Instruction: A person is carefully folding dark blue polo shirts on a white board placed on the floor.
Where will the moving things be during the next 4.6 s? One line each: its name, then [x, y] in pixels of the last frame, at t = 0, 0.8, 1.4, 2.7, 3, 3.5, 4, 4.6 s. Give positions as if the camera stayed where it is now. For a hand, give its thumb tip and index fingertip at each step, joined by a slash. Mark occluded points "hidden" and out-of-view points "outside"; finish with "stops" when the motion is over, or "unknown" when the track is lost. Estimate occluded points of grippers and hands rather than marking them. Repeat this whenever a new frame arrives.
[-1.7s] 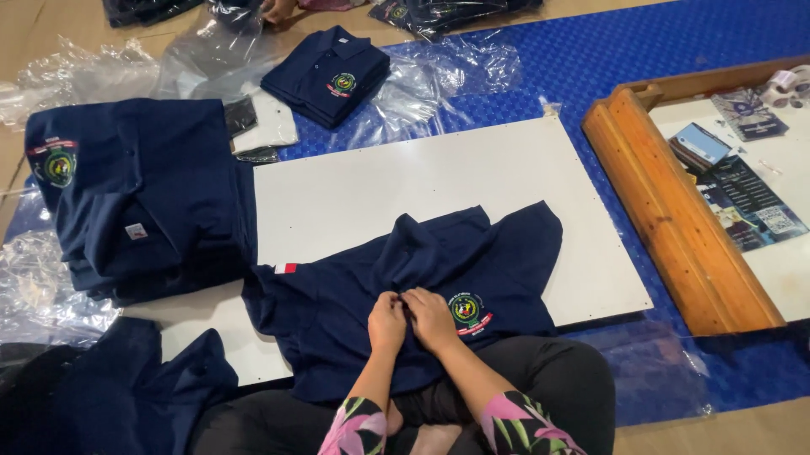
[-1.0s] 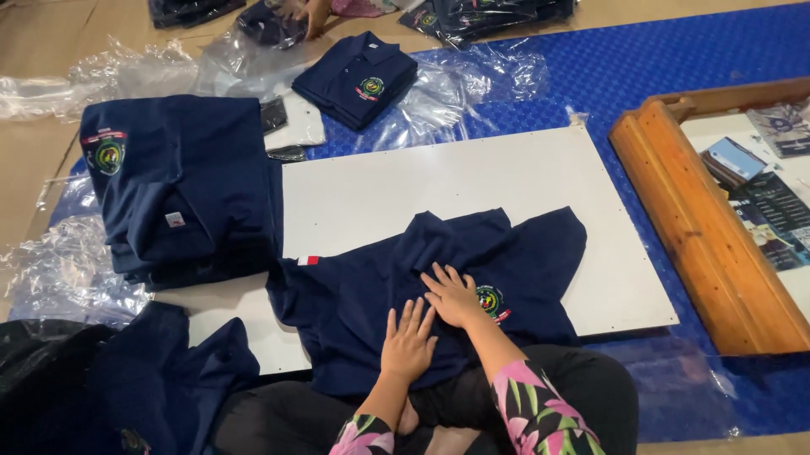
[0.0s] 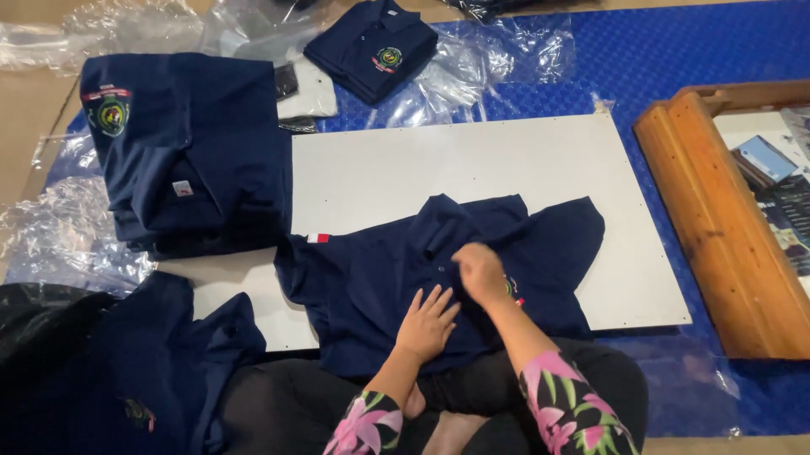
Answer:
dark blue polo shirt: [437, 284] [439, 287] [441, 249] [450, 261] [452, 268] [452, 274] [444, 203] [448, 306]
left hand: [456, 323]/[459, 304] [363, 249]/[362, 234] [354, 203]/[327, 184] [331, 279]/[329, 278] [353, 306]/[337, 318] [330, 254]/[323, 258] [275, 205]/[273, 206] [413, 288]/[404, 263]
right hand: [460, 257]/[451, 256] [507, 229]/[501, 215] [535, 193]/[547, 170] [588, 255]/[591, 255] [571, 284]/[578, 287] [557, 254]/[571, 257] [606, 196]/[630, 187] [482, 267]/[481, 254]

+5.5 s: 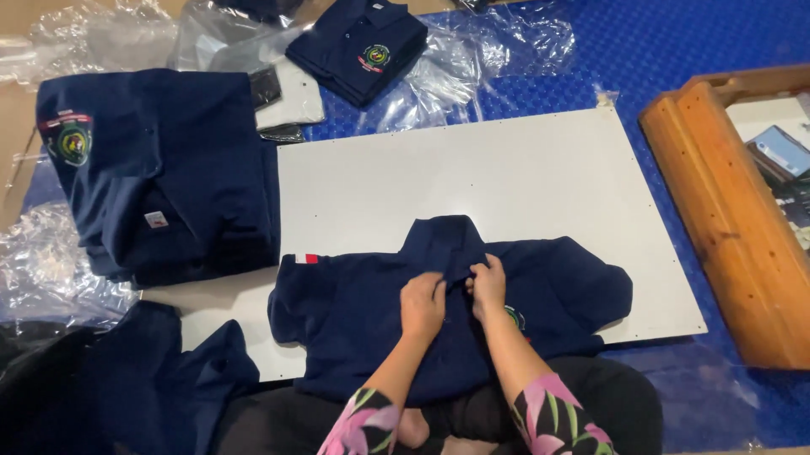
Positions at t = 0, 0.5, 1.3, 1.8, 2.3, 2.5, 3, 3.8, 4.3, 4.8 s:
left hand: [443, 281]/[443, 275] [458, 272]/[455, 263] [465, 246]/[464, 248] [461, 253]/[461, 248] [434, 249]/[410, 243] [437, 260]/[415, 250] [403, 258]/[403, 256] [414, 267]/[411, 267] [388, 250]/[389, 237] [486, 347]/[482, 310]
right hand: [472, 265]/[479, 254] [476, 271]/[476, 272] [483, 256]/[479, 248] [479, 254]/[484, 256] [472, 256]/[459, 244] [456, 257]/[452, 252] [454, 264]/[457, 261] [436, 291]/[436, 258] [433, 288]/[424, 285] [469, 248]/[476, 250]

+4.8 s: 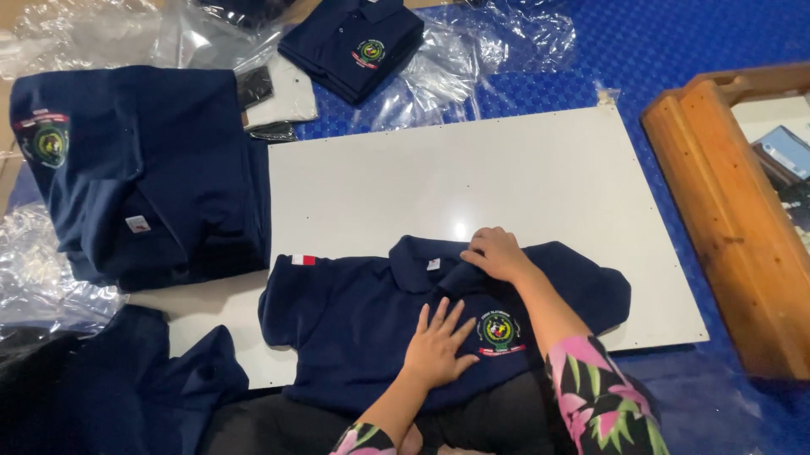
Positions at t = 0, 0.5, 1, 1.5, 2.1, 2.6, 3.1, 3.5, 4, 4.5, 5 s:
dark blue polo shirt: [437, 326] [441, 323] [441, 321] [441, 325] [441, 324] [436, 293] [498, 240] [562, 229] [557, 227] [533, 231] [473, 243]
left hand: [478, 358]/[475, 319] [477, 358]/[477, 319] [478, 355]/[478, 314] [477, 352]/[473, 308] [407, 294]/[382, 264] [406, 252]/[382, 224] [490, 289]/[469, 251] [515, 266]/[511, 227] [498, 256]/[474, 234] [357, 233]/[384, 229] [291, 279]/[281, 278]
right hand: [462, 254]/[469, 256] [439, 235]/[426, 224] [413, 224]/[411, 212] [523, 252]/[528, 256] [485, 268]/[495, 242] [478, 233]/[498, 206] [548, 214]/[579, 199] [623, 224]/[660, 224] [679, 259]/[694, 261] [429, 355]/[420, 330] [566, 254]/[578, 234]

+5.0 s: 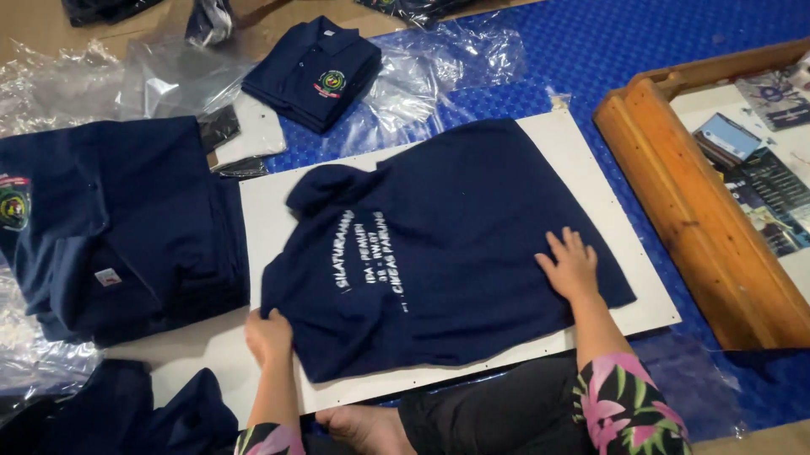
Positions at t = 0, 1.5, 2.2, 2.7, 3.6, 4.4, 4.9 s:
dark blue polo shirt: [449, 253] [438, 282] [444, 275] [444, 281] [442, 270] [434, 249] [429, 232]
left hand: [274, 310]/[264, 310] [347, 360]/[342, 349] [297, 333]/[302, 350] [294, 371]/[273, 361] [287, 233]/[283, 242] [330, 227]/[307, 218] [331, 192]/[306, 180]
right hand: [539, 253]/[548, 233] [626, 291]/[636, 283] [574, 279]/[598, 261] [575, 288]/[603, 264] [527, 178]/[545, 159] [489, 163]/[500, 140] [491, 144]/[510, 125]

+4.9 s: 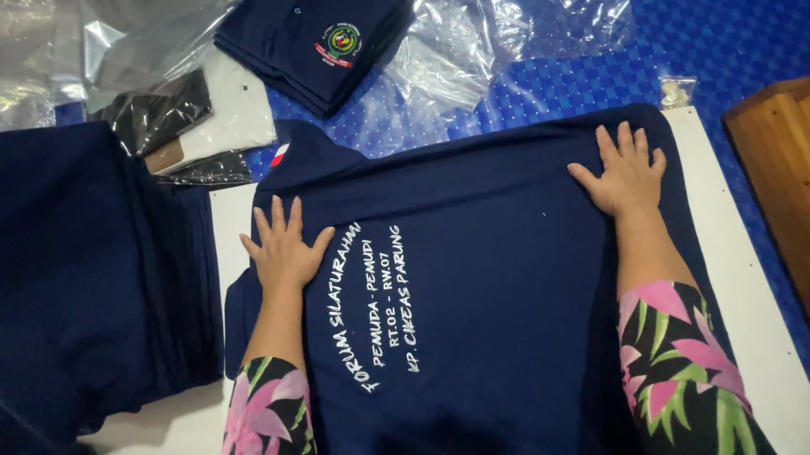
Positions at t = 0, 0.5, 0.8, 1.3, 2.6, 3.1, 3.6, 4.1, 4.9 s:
dark blue polo shirt: [468, 291] [461, 293] [464, 300] [481, 319] [472, 349] [478, 303] [472, 295] [465, 325] [475, 319]
left hand: [332, 226]/[296, 201] [313, 230]/[308, 220] [324, 334]/[289, 300] [341, 449]/[285, 397] outside [242, 352]/[258, 376] [262, 390]/[263, 386] [260, 436]/[260, 442] [271, 445]/[267, 439]
right hand: [571, 163]/[602, 131] [593, 167]/[596, 155] [603, 267]/[629, 226] [648, 379]/[679, 331] outside/[727, 453] [730, 339]/[741, 320] [712, 323]/[717, 338] [720, 344]/[736, 356] [554, 360]/[560, 353]

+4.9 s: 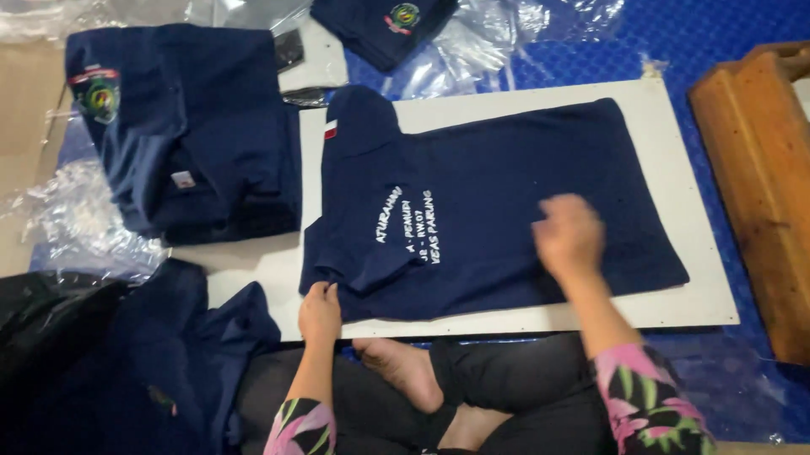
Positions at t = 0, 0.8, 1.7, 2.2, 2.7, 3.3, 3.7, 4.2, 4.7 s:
dark blue polo shirt: [487, 215] [466, 219] [475, 220] [473, 218] [473, 222] [474, 220] [478, 218] [485, 218] [495, 230]
left hand: [332, 284]/[327, 286] [333, 275]/[330, 271] [333, 272]/[341, 265] [336, 270]/[330, 252] [297, 291]/[293, 286] [333, 288]/[327, 289] [326, 284]/[318, 298] [344, 262]/[337, 248] [375, 280]/[361, 244]
right hand: [540, 220]/[543, 207] [388, 209]/[383, 203] [424, 278]/[429, 282] [429, 265]/[435, 250] [362, 302]/[371, 265] [568, 252]/[595, 240] [560, 250]/[596, 244] [584, 229]/[620, 208] [601, 258]/[617, 229]

